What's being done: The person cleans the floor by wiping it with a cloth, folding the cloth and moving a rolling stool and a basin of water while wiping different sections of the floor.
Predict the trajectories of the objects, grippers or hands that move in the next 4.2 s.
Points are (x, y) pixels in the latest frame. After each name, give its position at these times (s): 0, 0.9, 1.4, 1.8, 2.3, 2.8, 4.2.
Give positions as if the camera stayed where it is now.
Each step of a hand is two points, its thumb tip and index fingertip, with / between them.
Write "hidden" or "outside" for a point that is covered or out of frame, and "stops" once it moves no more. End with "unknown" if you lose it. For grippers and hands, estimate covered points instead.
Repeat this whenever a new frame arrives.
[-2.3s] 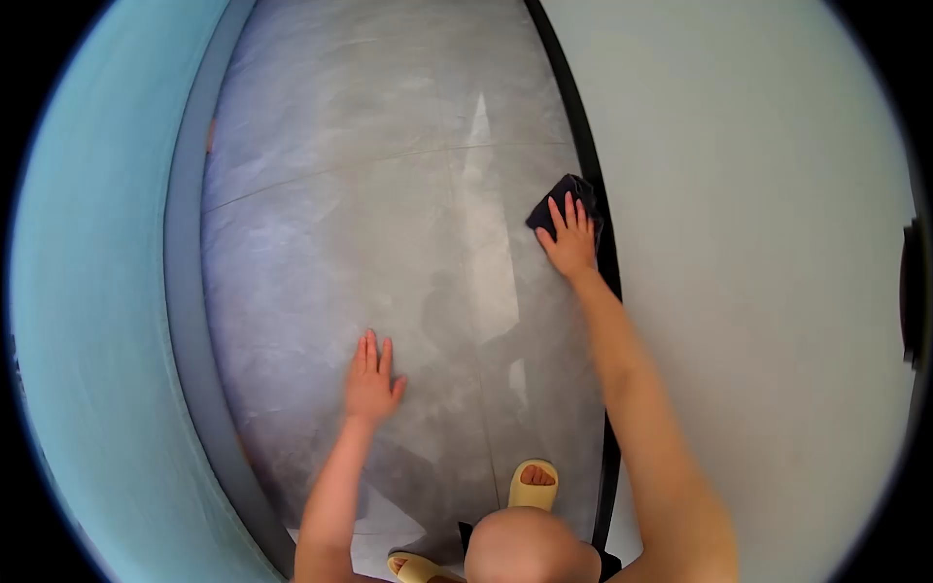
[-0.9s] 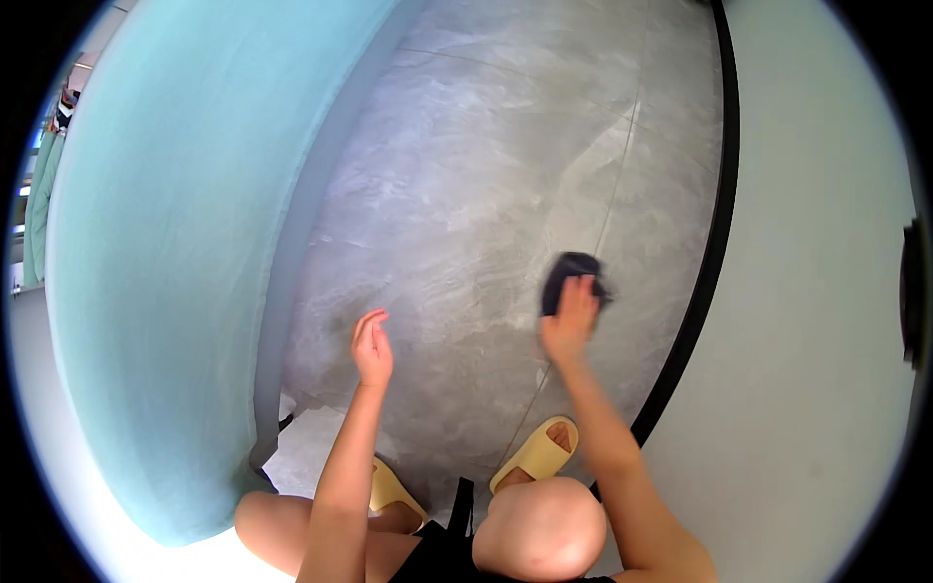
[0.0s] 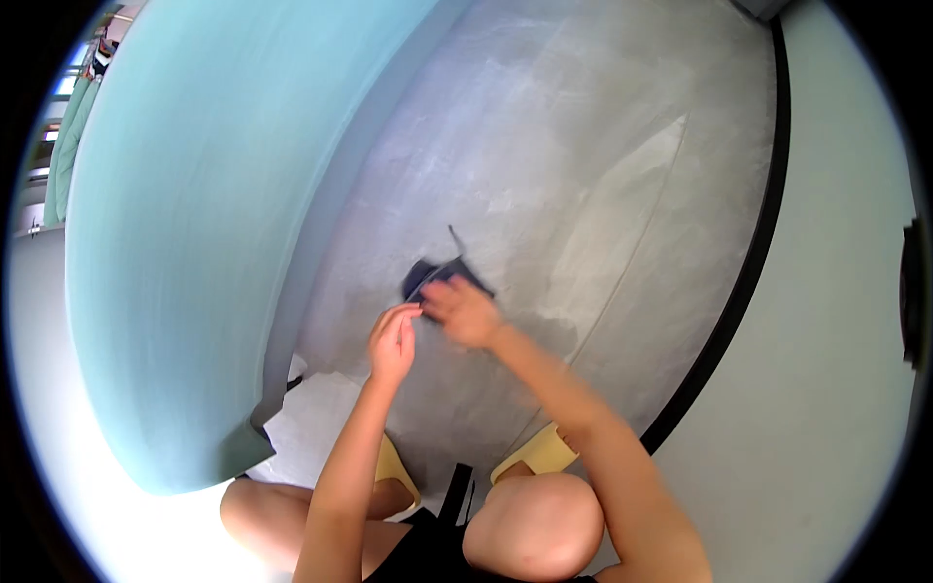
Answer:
dark navy cleaning cloth: (443, 284) (675, 303) (656, 291) (728, 188) (655, 177) (605, 134) (706, 231)
left hand: (402, 316)/(414, 313) (403, 315)/(413, 310) (538, 223)/(527, 193) (572, 198)/(521, 149) (549, 202)/(512, 148) (484, 236)/(469, 168) (582, 146)/(551, 95)
right hand: (448, 325)/(429, 303) (648, 311)/(668, 287) (620, 283)/(658, 274) (703, 168)/(730, 168) (624, 187)/(639, 160) (571, 147)/(582, 122) (689, 212)/(715, 219)

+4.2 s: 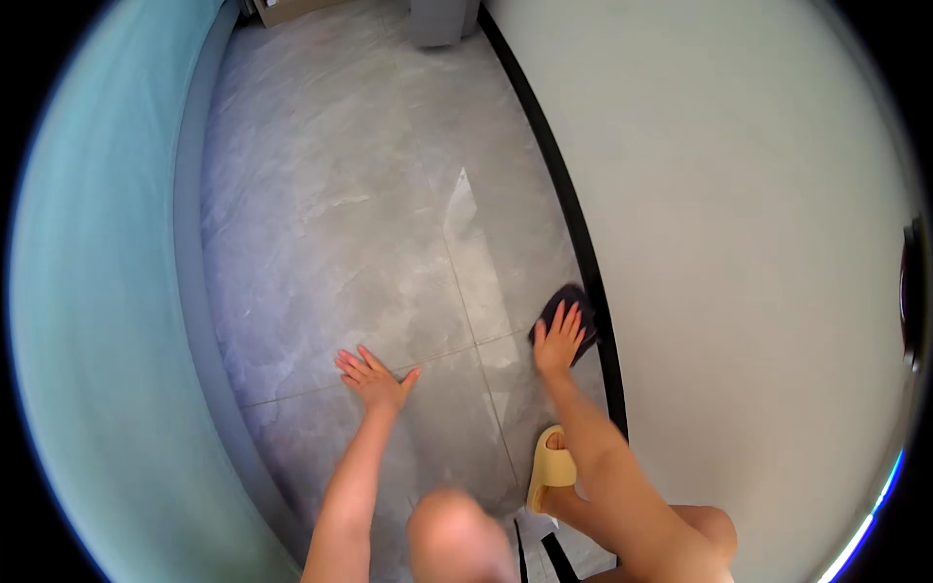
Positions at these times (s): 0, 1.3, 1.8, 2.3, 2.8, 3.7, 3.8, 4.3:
dark navy cleaning cloth: (564, 322) (440, 355) (549, 200) (521, 137) (354, 223) (420, 189) (478, 194) (495, 93)
left hand: (418, 371)/(356, 348) (417, 384)/(359, 351) (411, 380)/(364, 348) (342, 264)/(337, 241) (319, 256)/(325, 235) unknown
right hand: (539, 322)/(563, 302) (452, 390)/(430, 368) (528, 207)/(546, 184) (504, 140)/(520, 120) (349, 258)/(335, 229) (404, 218)/(410, 184) (457, 219)/(471, 183) (477, 98)/(488, 82)

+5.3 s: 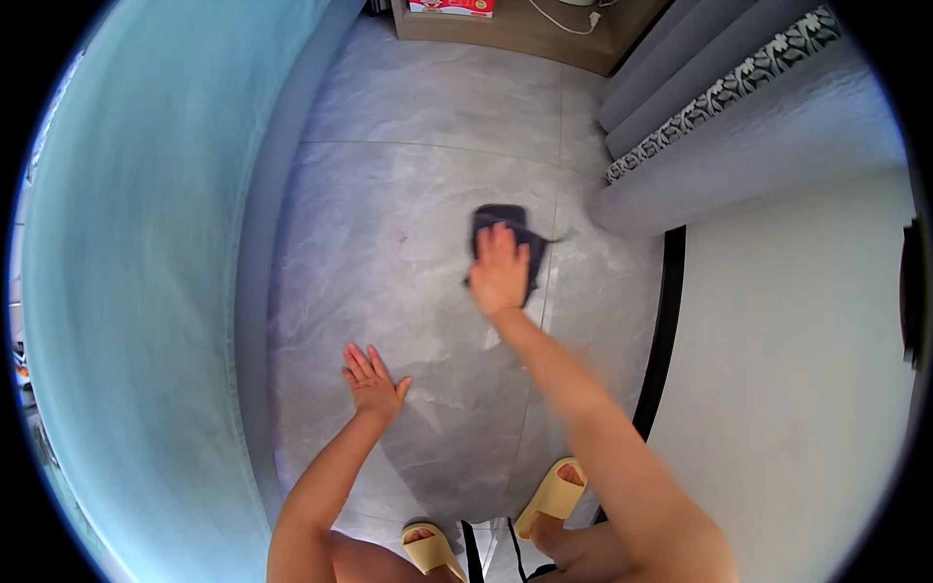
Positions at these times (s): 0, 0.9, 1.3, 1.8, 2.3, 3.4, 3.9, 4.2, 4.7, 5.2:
dark navy cleaning cloth: (506, 248) (561, 223) (553, 212) (620, 247) (616, 111) (373, 80) (431, 126) (446, 198) (560, 130) (572, 91)
gray curtain with floral trim: (736, 124) (736, 124) (777, 123) (749, 106) (766, 94) (749, 95) (732, 101) (740, 89) (753, 87) (761, 68)
right hand: (476, 264)/(486, 232) (590, 248)/(585, 229) (699, 145)/(707, 110) (707, 113)/(715, 86) (710, 94)/(720, 71) (699, 127)/(706, 95) (697, 138)/(703, 104) (691, 134)/(700, 101) (703, 136)/(711, 96) (715, 125)/(720, 85)

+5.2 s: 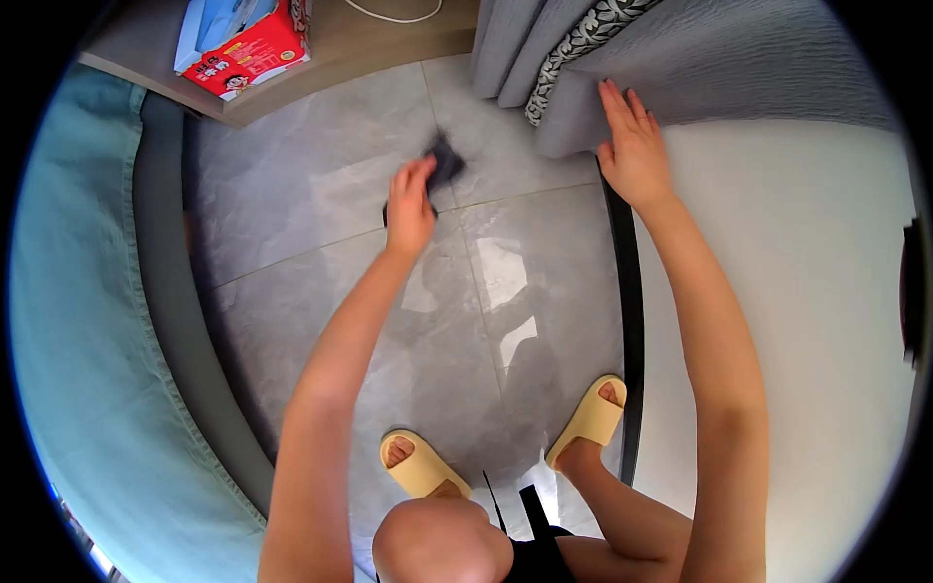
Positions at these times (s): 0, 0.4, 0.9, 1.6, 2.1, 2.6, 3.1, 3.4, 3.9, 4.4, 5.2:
dark navy cleaning cloth: (430, 175) (524, 263) (296, 282) (264, 325) (298, 384) (213, 360) hidden hidden (133, 568) (366, 356) (375, 502)
gray curtain with floral trim: (656, 61) (660, 55) (629, 98) (631, 154) (631, 154) (631, 154) (631, 154) (631, 154) (631, 154) hidden hidden
left hand: (429, 201)/(436, 169) (517, 282)/(536, 283) (291, 308)/(301, 301) (274, 341)/(283, 320) (316, 405)/(316, 393) (222, 398)/(187, 342) unknown
right hand: (611, 140)/(603, 84) (612, 139)/(607, 82) (577, 176)/(578, 121) (473, 214)/(448, 167) (447, 236)/(418, 192) (313, 235)/(278, 168) unknown

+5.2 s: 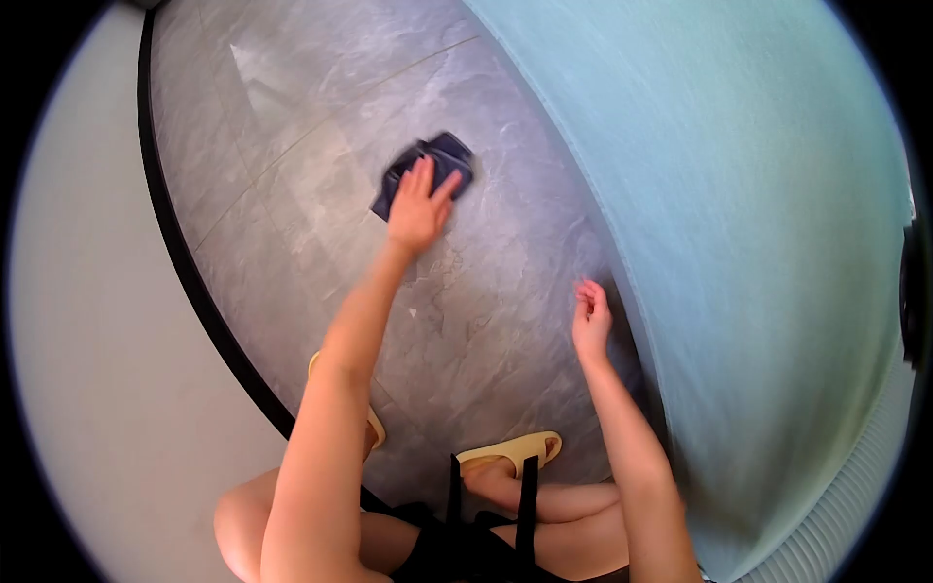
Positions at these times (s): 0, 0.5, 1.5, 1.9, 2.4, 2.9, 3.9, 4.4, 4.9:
dark navy cleaning cloth: (427, 175) (535, 363) (459, 341) (399, 85) (393, 229) (319, 59) (415, 42) (333, 36) (353, 61)
left hand: (454, 214)/(464, 184) (534, 391)/(556, 384) (446, 354)/(474, 355) (402, 133)/(422, 104) (372, 255)/(403, 249) (329, 82)/(334, 48) (397, 77)/(424, 59) (308, 82)/(333, 65) (242, 89)/(231, 75)
right hand: (584, 298)/(584, 279) (593, 302)/(595, 282) (554, 315)/(576, 278) (556, 316)/(576, 280) (506, 276)/(519, 235) (436, 196)/(457, 150) (473, 83)/(459, 60) (390, 55)/(378, 41) (344, 85)/(320, 77)

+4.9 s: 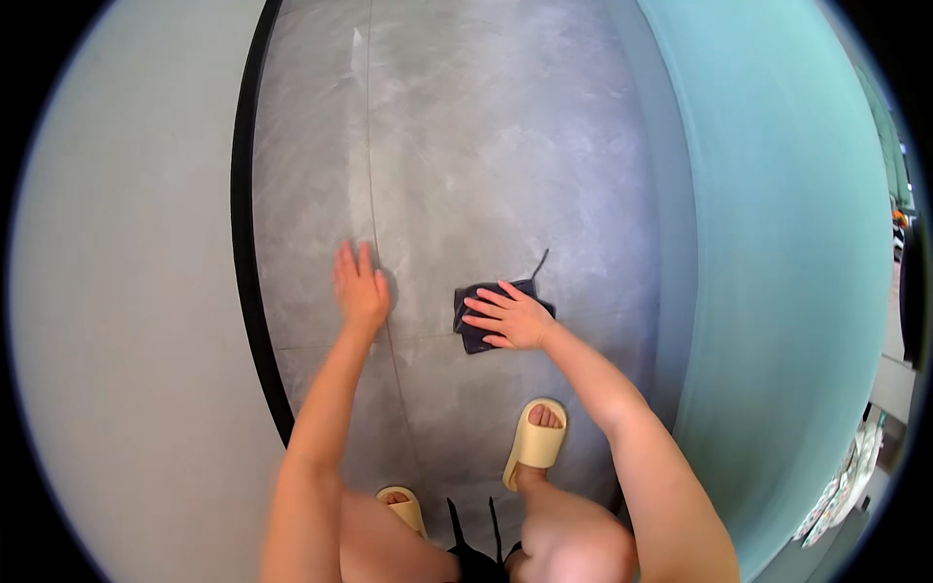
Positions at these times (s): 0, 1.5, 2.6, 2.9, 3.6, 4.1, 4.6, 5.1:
dark navy cleaning cloth: (500, 315) (529, 117) (554, 178) (587, 259) (620, 192) (605, 63) (608, 96) (621, 40)
left hand: (374, 277)/(362, 248) (346, 345)/(326, 322) (455, 218)/(425, 176) (456, 236)/(427, 195) (560, 188)/(590, 172) (600, 91)/(624, 83) (606, 125)/(633, 124) (629, 65)/(640, 58)
right hand: (486, 339)/(465, 315) (502, 128)/(505, 102) (530, 195)/(528, 166) (584, 288)/(563, 267) (595, 224)/(588, 199) (628, 199)/(659, 199) stops

